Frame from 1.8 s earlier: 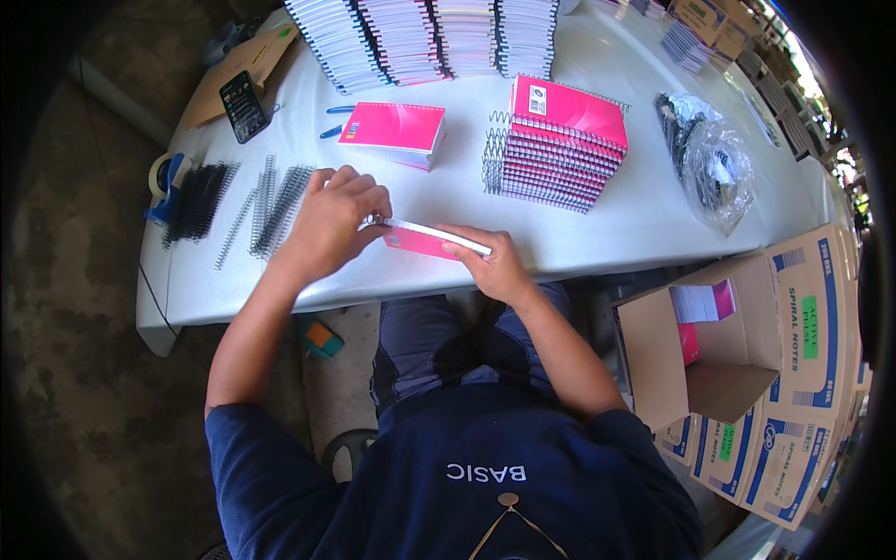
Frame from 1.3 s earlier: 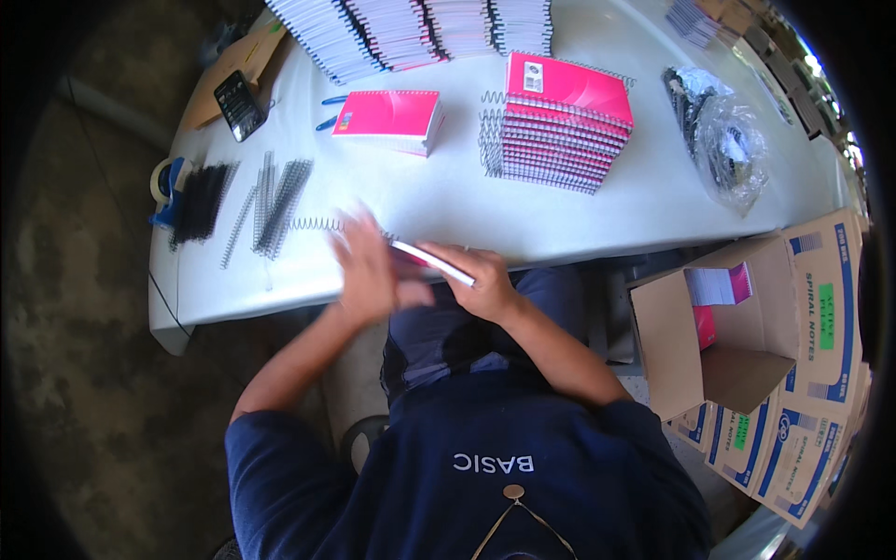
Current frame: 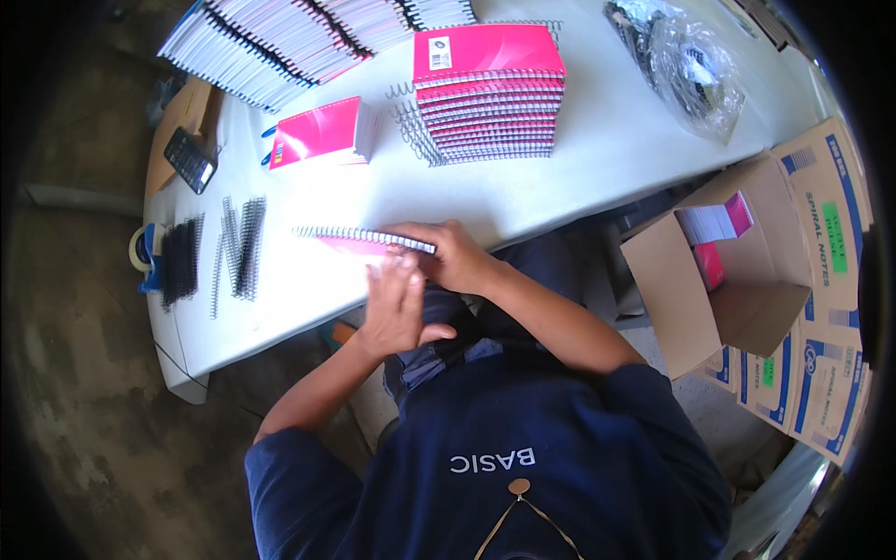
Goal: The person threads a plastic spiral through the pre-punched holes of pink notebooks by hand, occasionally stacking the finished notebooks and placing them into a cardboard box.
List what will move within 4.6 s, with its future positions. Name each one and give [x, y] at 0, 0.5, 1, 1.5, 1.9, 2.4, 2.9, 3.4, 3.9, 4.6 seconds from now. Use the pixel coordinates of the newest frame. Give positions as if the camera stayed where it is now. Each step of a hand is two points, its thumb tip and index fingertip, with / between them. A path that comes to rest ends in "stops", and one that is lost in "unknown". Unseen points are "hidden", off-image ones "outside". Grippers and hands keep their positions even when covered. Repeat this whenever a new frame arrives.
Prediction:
pink notebook: [375, 248] [388, 246] [449, 120] [478, 45] [479, 52] [489, 53] stops
pink notebook: [315, 133] [315, 133] [315, 133] [315, 133] [315, 133] [377, 212] [396, 226] stops
black spiral coil: [364, 235] [365, 237] [443, 66] [491, 20] stops
black spiral coil: hidden hidden hidden hidden hidden hidden hidden [243, 229] [308, 250] [304, 260]
left hand: [453, 323]/[415, 255] [422, 248]/[425, 230] [412, 147]/[352, 108] [438, 45]/[423, 51] [415, 61]/[401, 70] [368, 241]/[380, 211] [339, 244]/[331, 215] [261, 230]/[251, 226] [309, 226]/[324, 239] [309, 206]/[322, 242]
right hand: [400, 255]/[382, 225] [401, 247]/[394, 232] [494, 141]/[493, 97] [558, 45]/[544, 40] [550, 49]/[554, 52] [443, 194]/[420, 189] [411, 225]/[391, 204] stops

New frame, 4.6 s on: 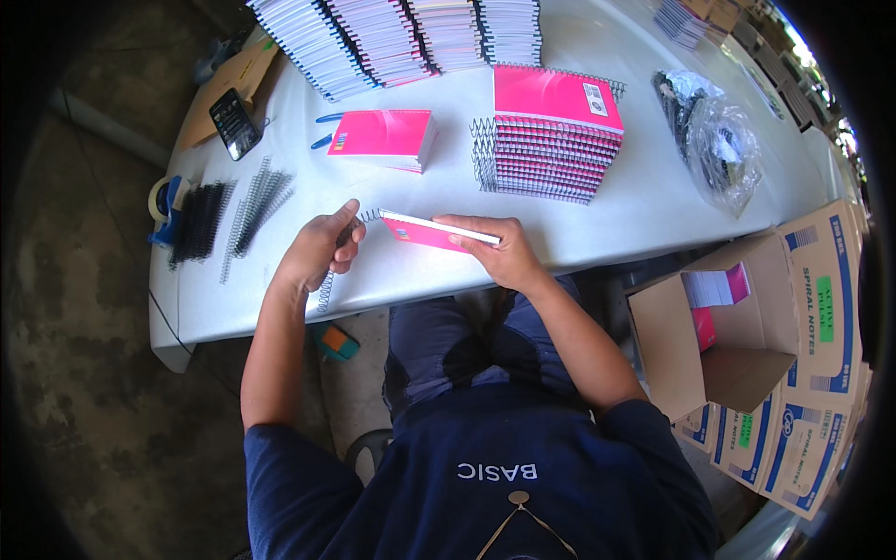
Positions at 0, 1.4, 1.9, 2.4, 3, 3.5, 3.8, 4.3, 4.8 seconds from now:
pink notebook: [437, 232] [433, 279] [432, 283] [425, 278] [428, 252] [432, 250] [520, 158] [557, 93] [560, 95]
black spiral coil: [337, 252] [353, 258] [367, 261] [371, 248] [399, 240] [396, 243] [506, 133] [563, 73] [562, 71]
left hand: [355, 200]/[358, 238] [411, 318]/[352, 254] [447, 340]/[400, 271] [443, 329]/[397, 248] [457, 270]/[458, 238] [451, 256]/[455, 237] [480, 156]/[468, 116] [500, 82]/[486, 88] [385, 155]/[390, 118]
right hand: [454, 241]/[439, 217] [441, 282]/[416, 263] [435, 285]/[413, 264] [420, 287]/[403, 258] [431, 268]/[424, 244] [432, 264]/[423, 248] [554, 171]/[569, 133] [614, 118]/[610, 96] [624, 190]/[636, 156]

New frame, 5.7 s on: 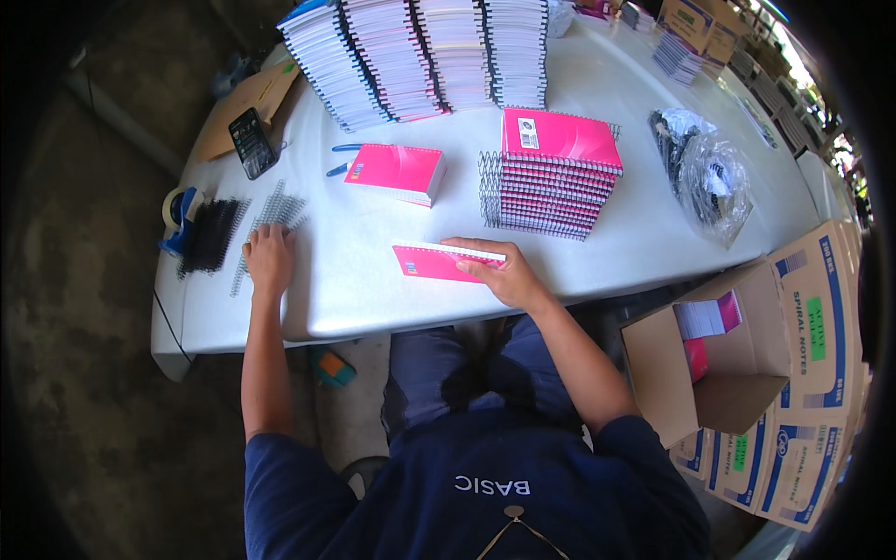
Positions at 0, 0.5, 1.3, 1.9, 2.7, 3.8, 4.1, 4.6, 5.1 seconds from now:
pink notebook: [447, 262] [451, 255] [448, 262] [441, 292] [434, 315] [441, 293] [442, 290] [559, 128] [561, 127]
black spiral coil: [272, 224] [280, 224] [373, 244] [368, 262] [391, 293] [410, 283] [410, 282] [568, 70] [571, 110]
left hand: [283, 231]/[277, 223] [287, 204]/[298, 212] [396, 252]/[397, 224] [436, 346]/[401, 287] [448, 337]/[381, 257] [464, 296]/[470, 265] [458, 298]/[462, 283] [535, 157]/[495, 112] [520, 120]/[502, 121]
right hand: [460, 266]/[445, 244] [464, 261]/[451, 236] [461, 266]/[448, 246] [457, 297]/[436, 274] [446, 314]/[425, 293] [442, 298]/[430, 285] [440, 298]/[430, 282] [611, 162]/[607, 132] [609, 140]/[611, 133]

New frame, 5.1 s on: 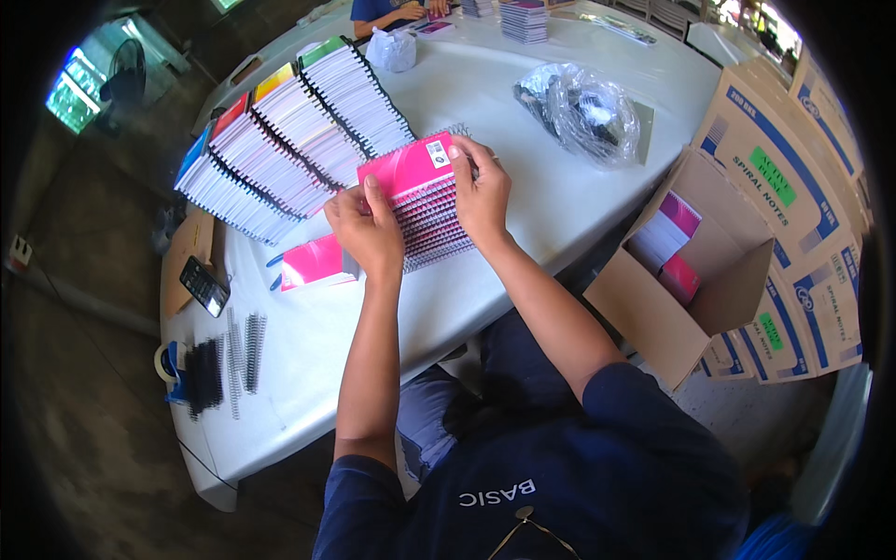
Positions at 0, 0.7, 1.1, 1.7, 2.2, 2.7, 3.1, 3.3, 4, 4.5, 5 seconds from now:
pink notebook: [314, 260] [394, 331] [396, 320] [388, 311] [390, 309] [391, 309] [389, 315] [393, 314] [392, 357] [393, 362] [398, 362]
black spiral coil: hidden hidden hidden [256, 347] [324, 345] [325, 352] [318, 347] [328, 334] [308, 349] [324, 358] [348, 360]
left hand: [374, 179]/[364, 186] [395, 351]/[392, 323] [358, 349]/[350, 325] [261, 337]/[257, 340] [327, 327]/[341, 349] [330, 325]/[347, 349] [327, 320]/[336, 329] [349, 334]/[337, 316] [398, 383]/[324, 357] [410, 398]/[348, 361] [402, 380]/[333, 335]
right hand: [455, 149]/[457, 140] [397, 298]/[383, 299] [403, 316]/[384, 302] [401, 310]/[383, 297] [402, 308]/[385, 294] [403, 306]/[385, 295] [403, 313]/[384, 302] [406, 315]/[387, 302] [409, 351]/[382, 342] [406, 359]/[374, 350] [405, 363]/[376, 352]

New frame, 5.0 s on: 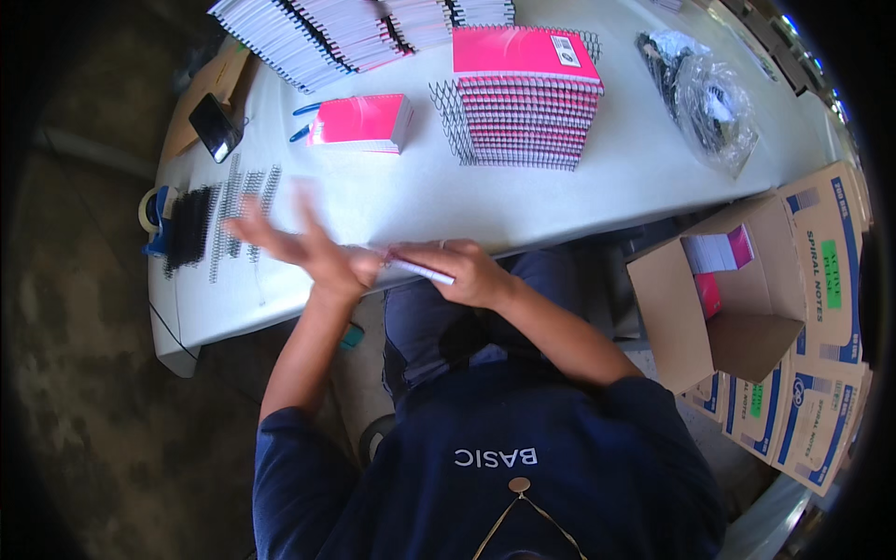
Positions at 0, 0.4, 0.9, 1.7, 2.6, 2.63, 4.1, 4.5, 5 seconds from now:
pink notebook: [414, 267] [406, 267] [387, 250] [398, 229] [386, 229] [389, 228] [513, 55] [518, 52] [519, 49]
black spiral coil: [357, 251] [349, 244] [362, 242] [371, 231] [369, 224] [371, 223] [522, 31] stops
left hand: [415, 291]/[347, 215] [438, 309]/[378, 237] [430, 268]/[351, 222] [427, 233]/[422, 209] [428, 228]/[429, 213] [427, 227]/[428, 213] [433, 46]/[437, 68] [437, 50]/[439, 66] [403, 76]/[390, 63]
right hand: [421, 270]/[392, 249] [408, 276]/[385, 242] [400, 264]/[375, 238] [408, 234]/[400, 229] [410, 238]/[405, 230] [410, 237]/[405, 230] [578, 74]/[578, 60] [575, 74]/[586, 58] [584, 87]/[606, 71]

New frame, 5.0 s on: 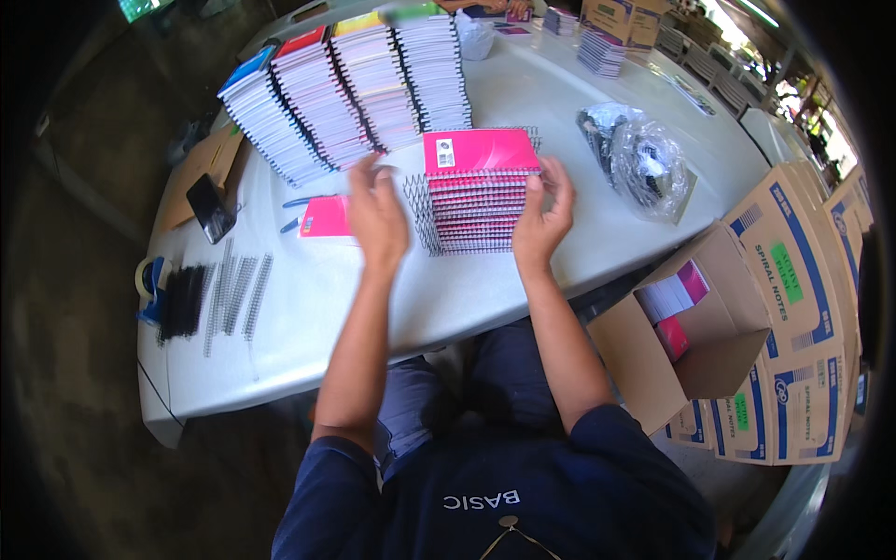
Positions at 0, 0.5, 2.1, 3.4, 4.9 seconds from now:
pink notebook: [329, 216] [391, 307] [392, 297] [391, 346] [357, 324]
black spiral coil: hidden hidden [314, 295] [305, 333] [355, 313]
left hand: [386, 178]/[375, 165] [373, 323]/[363, 287] [336, 298]/[328, 293] [380, 371]/[306, 322] [430, 392]/[389, 335]
right hand: [531, 179]/[549, 161] [406, 279]/[392, 274] [403, 298]/[387, 280] [400, 343]/[377, 326] [383, 329]/[370, 305]

